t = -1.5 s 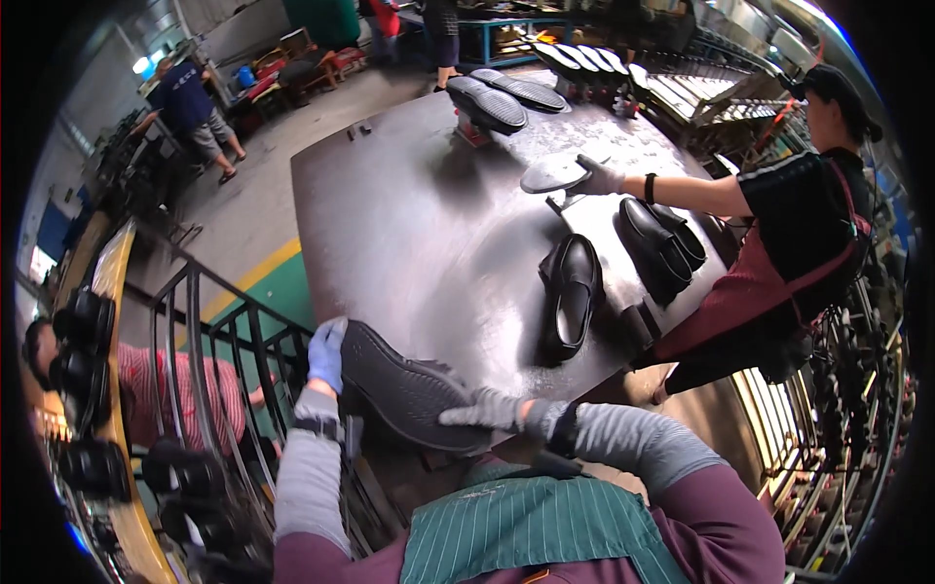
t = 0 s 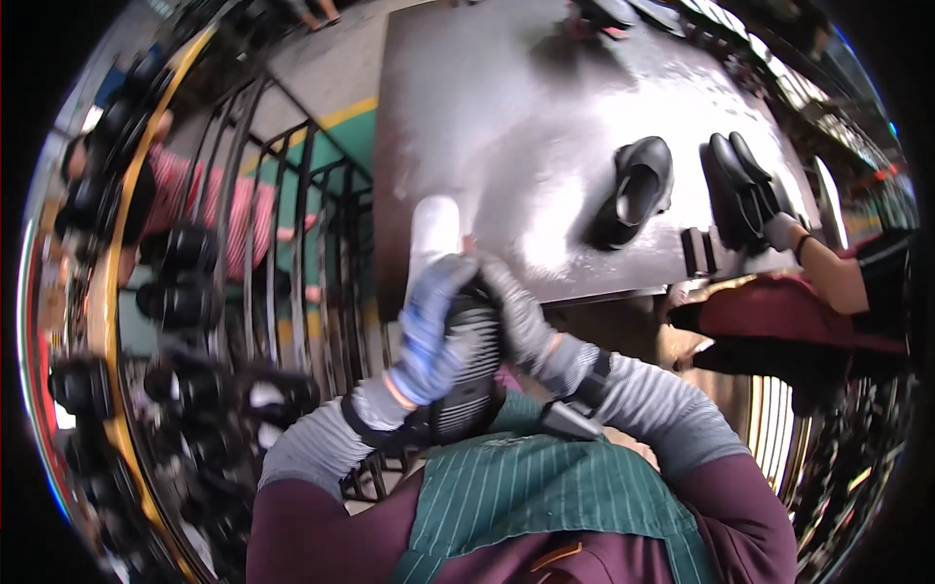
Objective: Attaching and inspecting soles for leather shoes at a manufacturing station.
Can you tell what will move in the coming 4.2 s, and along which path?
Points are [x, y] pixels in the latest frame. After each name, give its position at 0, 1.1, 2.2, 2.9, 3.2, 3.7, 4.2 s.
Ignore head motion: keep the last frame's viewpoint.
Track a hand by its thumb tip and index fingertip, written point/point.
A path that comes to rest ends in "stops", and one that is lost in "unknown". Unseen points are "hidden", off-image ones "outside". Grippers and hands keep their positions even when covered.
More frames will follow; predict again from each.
black leather loafer: [465, 365] [620, 220] [502, 172] [357, 194] [367, 210] [282, 171] [190, 161]
black leather loafer: [637, 190] [637, 190] [551, 162] [250, 194] [259, 219] [307, 101] [220, 147]
silver metal shoe last: [434, 241] [476, 101] [614, 5] [614, 5] hidden hidden hidden
left hand: [484, 336]/[476, 281] [466, 159]/[473, 150] [527, 198]/[524, 197] [301, 220]/[313, 198] [300, 191]/[303, 166] [300, 149]/[292, 145] [187, 130]/[174, 136]
right hand: [484, 274]/[460, 279] [593, 283]/[607, 268] [636, 240]/[632, 193] [594, 213]/[590, 175] [598, 225]/[590, 188] [603, 211]/[595, 177] [621, 224]/[623, 190]

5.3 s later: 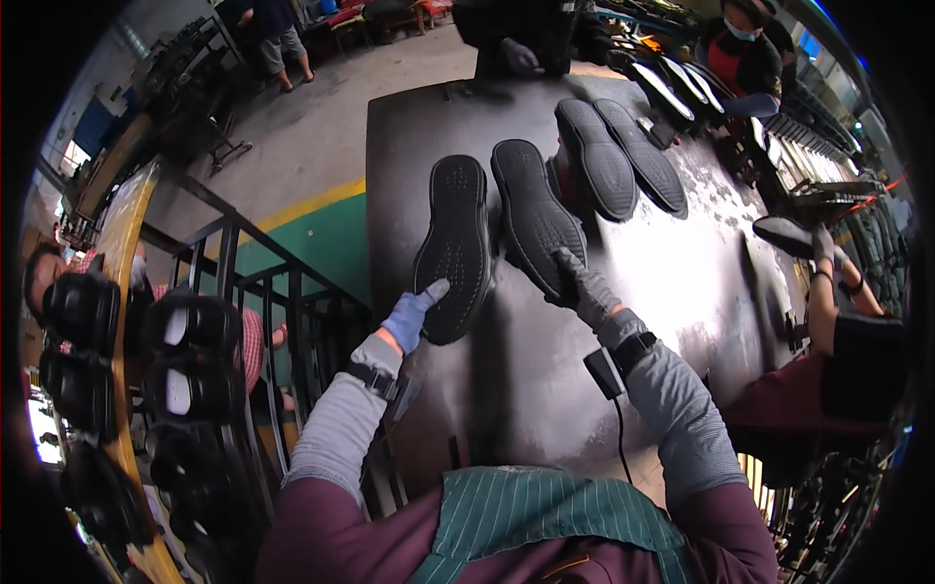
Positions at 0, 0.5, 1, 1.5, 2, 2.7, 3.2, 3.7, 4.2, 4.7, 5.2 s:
black leather loafer: [454, 248] [468, 439] [475, 477] [497, 469] [567, 557] [667, 363] stops
black leather loafer: [538, 219] [587, 353] [581, 355] [581, 355] [581, 355] [577, 358] [587, 429] [560, 421] [455, 442] [467, 440] [477, 498]
silver metal shoe last: hidden hidden hidden hidden [493, 532] [475, 402] [614, 290] [716, 262] [716, 262] [716, 262] hidden
left hand: [442, 285]/[445, 290] [470, 495]/[469, 474] [439, 497]/[454, 483] [487, 418]/[502, 402] outside/[569, 570] [458, 436]/[445, 399] [592, 299]/[593, 274] [493, 365]/[498, 355] [434, 331]/[429, 324] [441, 329]/[443, 326] [449, 388]/[478, 391]
right hand: [564, 252]/[552, 256] [602, 379]/[586, 377] [486, 451]/[482, 404] [486, 436]/[484, 408] [579, 571]/[571, 560] [593, 384]/[595, 348] [613, 473]/[617, 440] [609, 420]/[611, 407] [468, 502]/[456, 479] [481, 505]/[471, 479] [476, 431]/[470, 409]

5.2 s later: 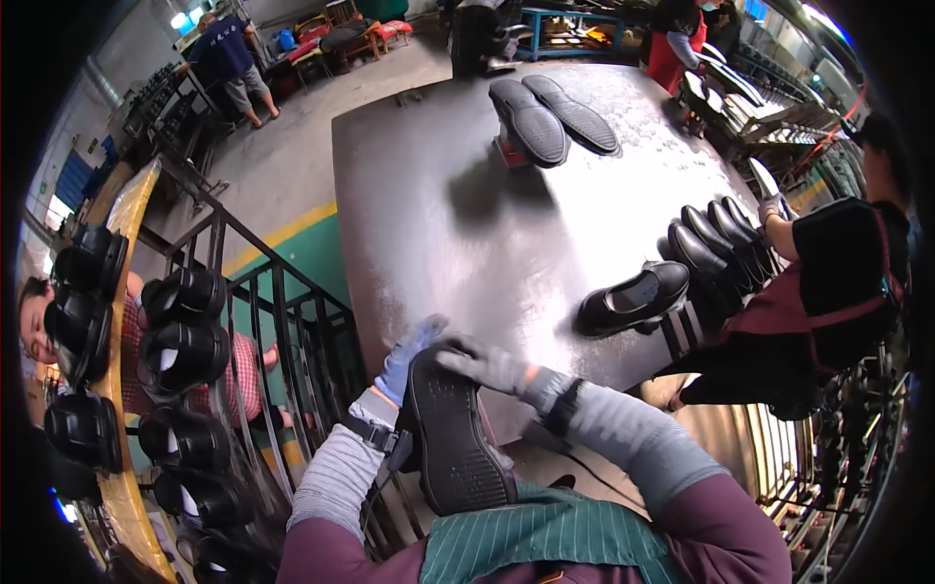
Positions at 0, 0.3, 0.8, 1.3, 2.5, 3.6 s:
black leather loafer: [633, 299] [633, 299] [633, 299] [633, 299] [608, 309] hidden
black leather loafer: [454, 431] [467, 460] [563, 565] [617, 250] [552, 310] hidden
silver metal shoe last: hidden hidden [481, 479] [456, 424] [656, 182] hidden
left hand: [417, 327]/[447, 332] [429, 334]/[455, 342] [570, 549]/[553, 509] [470, 470]/[470, 456] [577, 347]/[570, 342] [526, 186]/[490, 173]
right hand: [446, 364]/[442, 350] [431, 368]/[430, 348] [549, 515]/[542, 501] [589, 293]/[598, 284] [618, 378]/[618, 348] [602, 200]/[620, 179]

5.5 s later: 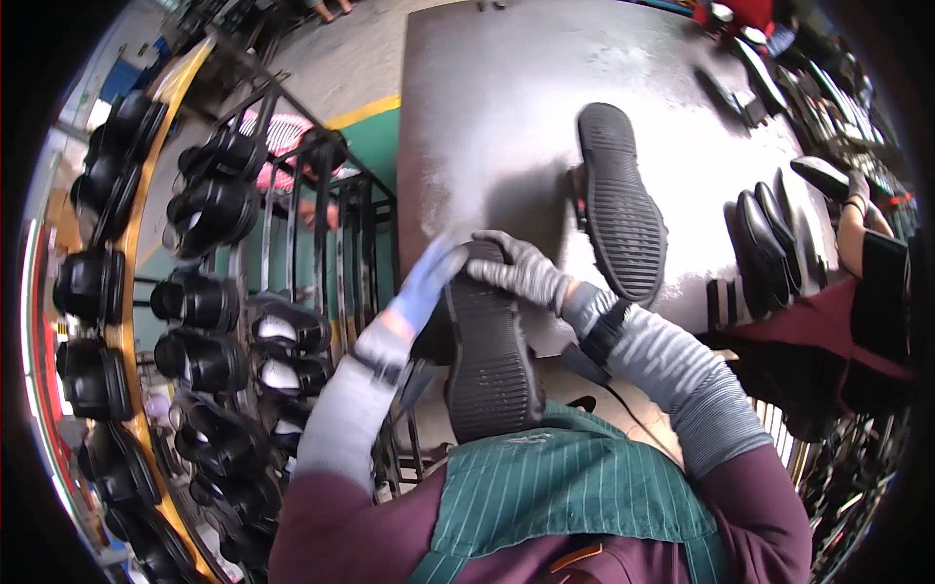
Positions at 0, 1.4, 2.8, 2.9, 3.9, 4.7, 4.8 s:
black loafer with ribbed sole: [489, 343] [487, 374] [489, 372] [492, 353] [505, 343] [500, 364] [492, 364]
wooden stick tool: hidden hidden hidden hidden [341, 369] [531, 194] [486, 236]
left hand: [458, 260]/[467, 236] [484, 306]/[454, 286] [471, 325]/[460, 313] [439, 329]/[419, 314] [325, 381]/[329, 372] [487, 271]/[510, 279] [472, 272]/[496, 276]
right hand: [476, 269]/[481, 239] [467, 272]/[472, 239] [505, 320]/[515, 305] [535, 330]/[544, 315] [673, 409]/[675, 394] [548, 65]/[529, 66] [480, 145]/[469, 151]

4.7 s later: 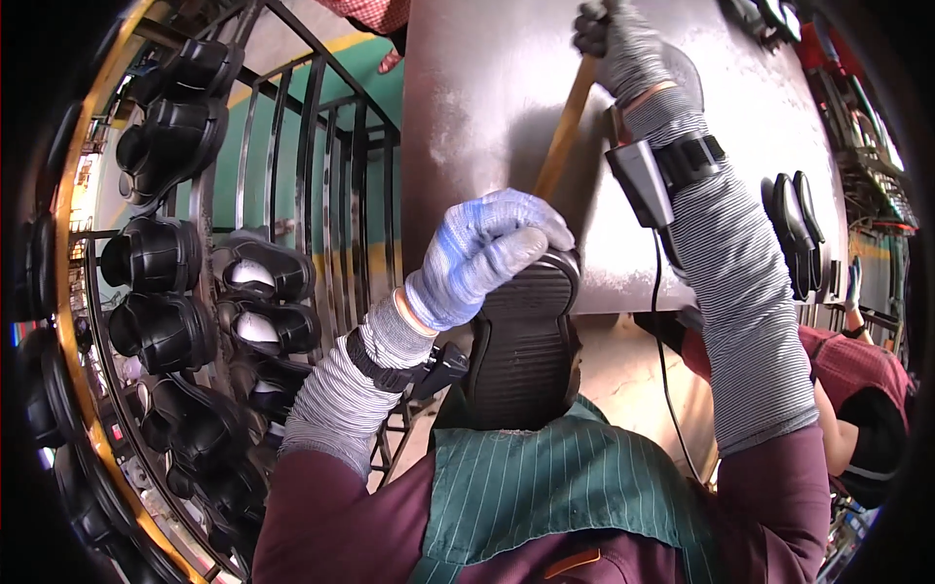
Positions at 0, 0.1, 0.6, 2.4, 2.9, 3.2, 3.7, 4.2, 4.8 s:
black loafer with ribbed sole: [522, 333] [512, 332] [507, 305] [698, 299] stops
black loafer with ribbed sole: [682, 80] [682, 80] [682, 80] [682, 80] [682, 80] [682, 80] [682, 80] [773, 311] [657, 335]
wooden stick tool: [567, 128] [506, 173] hidden [403, 448] [494, 343] hidden hidden hidden hidden
silver metal shoe last: hidden hidden hidden [594, 365] [594, 365] [594, 365] [618, 290] [741, 183] [759, 228]
metal heel piece of last: hidden hidden hidden [616, 279] [616, 279] [616, 279] [666, 209] [783, 156] [788, 191]
left hand: [537, 228]/[561, 238] [516, 226]/[541, 232] [487, 137]/[471, 100] [454, 464]/[473, 458] [499, 324]/[502, 335] [501, 401]/[494, 372] [619, 371]/[601, 314] [699, 196]/[688, 187] [603, 426]/[604, 412]
right hand: outside [508, 64]/[492, 70] [505, 129]/[496, 139] [749, 551]/[771, 514] [727, 528]/[739, 500] [716, 483]/[723, 461] [783, 335]/[811, 317] [769, 329]/[781, 314] [650, 375]/[654, 356]

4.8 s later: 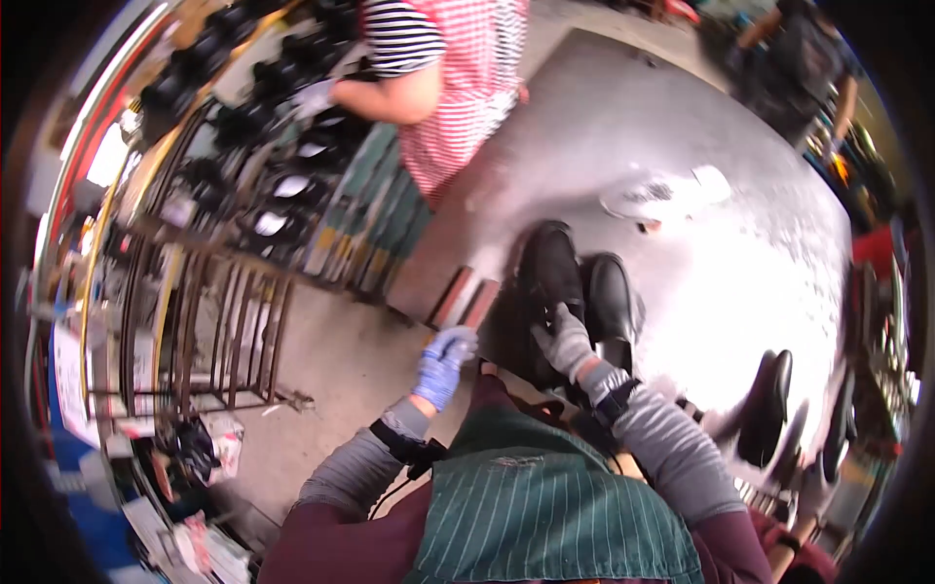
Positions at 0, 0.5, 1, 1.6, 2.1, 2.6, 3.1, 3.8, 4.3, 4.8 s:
black loafer with ribbed sole: [609, 310] [596, 313] [545, 199] [531, 118] [531, 118] hidden hidden hidden hidden hidden
black loafer with ribbed sole: [552, 292] [542, 291] [497, 157] [505, 81] [505, 81] hidden hidden hidden hidden hidden
silver metal shoe last: [665, 194] [665, 194] [665, 194] [636, 194] [553, 205] [481, 201] [444, 257] [457, 246] stops
metal heel piece of last: [710, 184] [710, 184] [710, 184] [685, 178] [630, 236] [460, 262] [420, 320] [424, 336] [600, 480] [655, 368]
black leather shoe upper: [765, 407] [765, 407] [765, 407] [765, 407] [765, 407] [765, 407] [765, 407] [765, 407] [765, 407] [667, 296]
left hand: [464, 343]/[471, 332] [598, 361]/[557, 322] [516, 204]/[508, 190] [580, 221]/[582, 207] [500, 192]/[508, 200] [469, 209]/[496, 234] [433, 308]/[434, 273] [419, 351]/[419, 298] [680, 376]/[648, 395] [632, 334]/[632, 316]
right hand: [535, 328]/[545, 314] [598, 375]/[615, 337] [589, 340]/[604, 317] [698, 224]/[715, 213] [626, 215]/[635, 217] [469, 258]/[488, 253] [443, 340]/[453, 329] [451, 369]/[446, 360] [626, 512]/[609, 507] [691, 386]/[686, 399]

